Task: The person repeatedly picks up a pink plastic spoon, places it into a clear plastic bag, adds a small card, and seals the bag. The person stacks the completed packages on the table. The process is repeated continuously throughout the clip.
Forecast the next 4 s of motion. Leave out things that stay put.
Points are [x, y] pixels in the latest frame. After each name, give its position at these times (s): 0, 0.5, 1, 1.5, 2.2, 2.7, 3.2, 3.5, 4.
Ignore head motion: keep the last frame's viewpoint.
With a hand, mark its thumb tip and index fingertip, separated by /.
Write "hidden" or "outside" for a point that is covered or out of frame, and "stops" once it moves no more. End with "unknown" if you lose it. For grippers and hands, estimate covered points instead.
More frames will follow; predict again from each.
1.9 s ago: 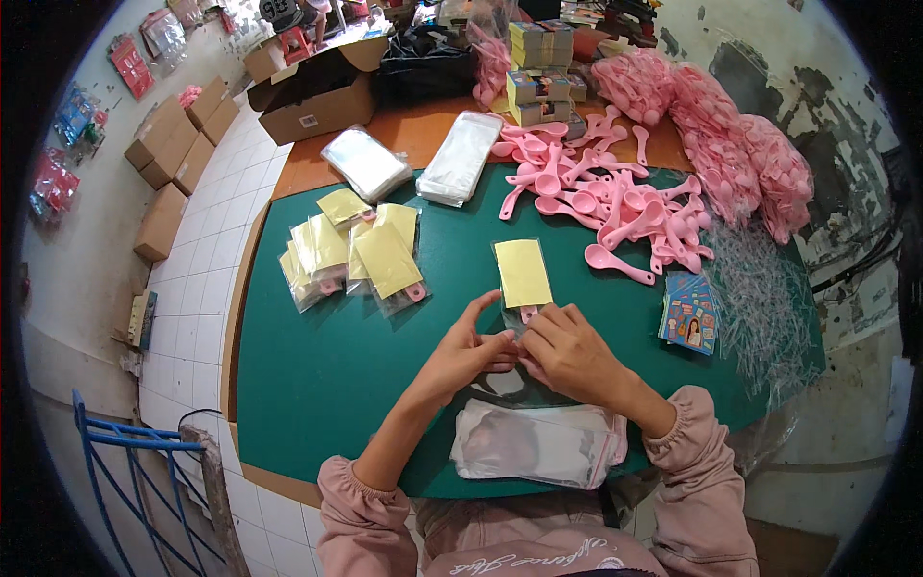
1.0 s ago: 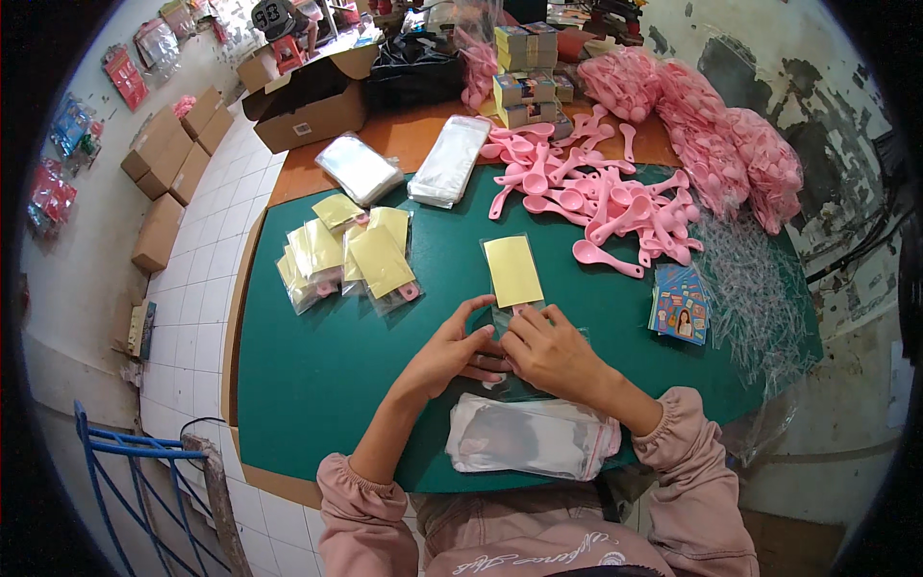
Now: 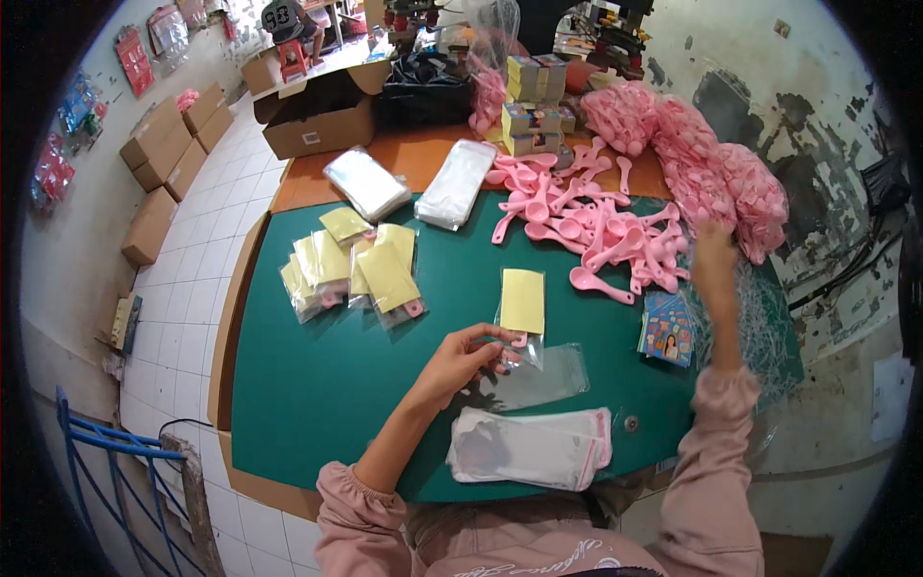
clear packet with yellow card and pink spoon: [522, 310] [525, 313] [517, 316] [518, 317] [410, 288] [402, 264] stops
pink plastic spoon: [598, 284] [598, 284] [598, 284] [598, 284] [594, 286] [602, 307] [606, 352] [599, 318] [587, 334]
left hand: [500, 346]/[508, 340] [505, 358]/[499, 331] [505, 365]/[496, 357] [500, 351]/[490, 349] [402, 316]/[396, 290] [541, 373]/[537, 355] [534, 349]/[529, 334] [541, 355]/[531, 338] [544, 358]/[542, 333]
right hand: [670, 261]/[671, 245] [544, 350]/[550, 339] [546, 349]/[547, 348] [545, 345]/[549, 343] [619, 307]/[618, 291] [626, 319]/[631, 308] [620, 339]/[625, 321] [634, 308]/[640, 301] [613, 318]/[622, 305]

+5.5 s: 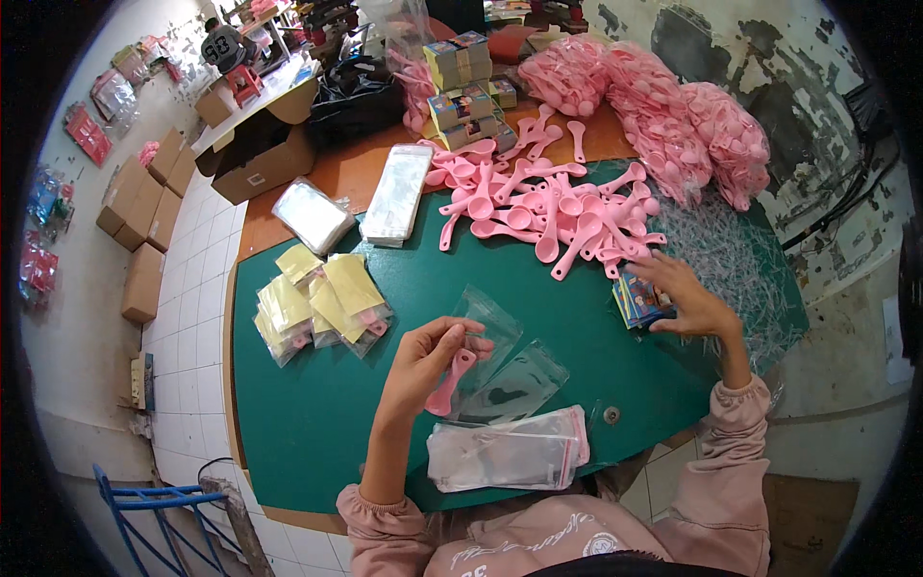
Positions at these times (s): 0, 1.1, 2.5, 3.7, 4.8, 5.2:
pink plastic spoon: [450, 382] [468, 384] [478, 374] [491, 301] [482, 320] [480, 325]
clear plastic bag: [469, 351] [479, 374] [491, 363] [506, 309] [462, 315] [460, 319]
blue picture card with yellow back: [645, 294] [539, 325] [526, 338] [492, 294] [459, 297] [457, 302]
left hand: [460, 325]/[480, 330] [489, 340]/[498, 333] [490, 339]/[499, 327] [451, 337]/[446, 314] [454, 360]/[451, 331] [457, 360]/[472, 354]
right hand: [654, 323]/[638, 272] [575, 302]/[575, 290] [551, 315]/[549, 299] [508, 313]/[521, 301] [577, 318]/[578, 308] [537, 345]/[530, 308]

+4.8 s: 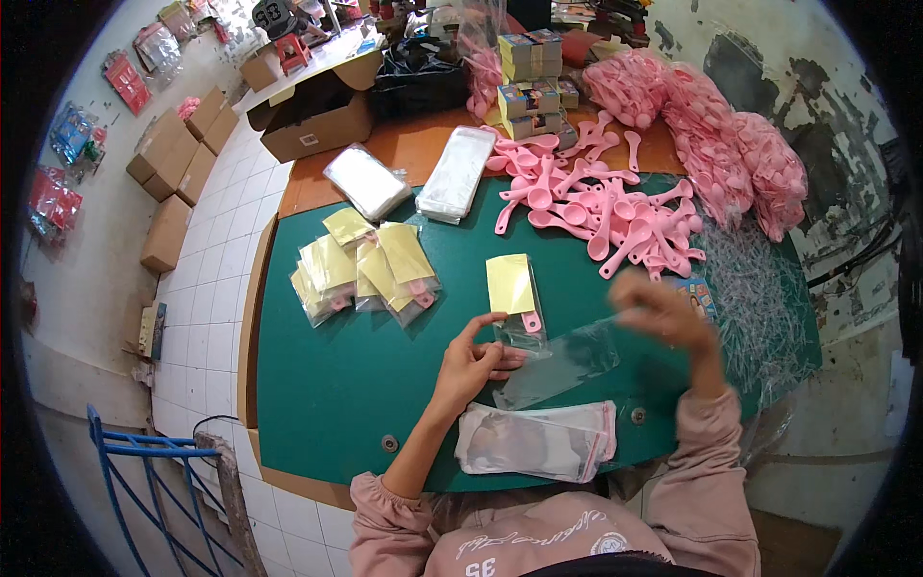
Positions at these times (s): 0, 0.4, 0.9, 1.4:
pink plastic spoon: [528, 310] [526, 314] [535, 326] [537, 330]
left hand: [496, 345]/[496, 317] [500, 345]/[514, 341] [510, 357]/[505, 346] [509, 350]/[497, 342]
right hand: [624, 318]/[625, 309] [578, 341]/[578, 304] [545, 343]/[547, 341] [545, 331]/[557, 330]

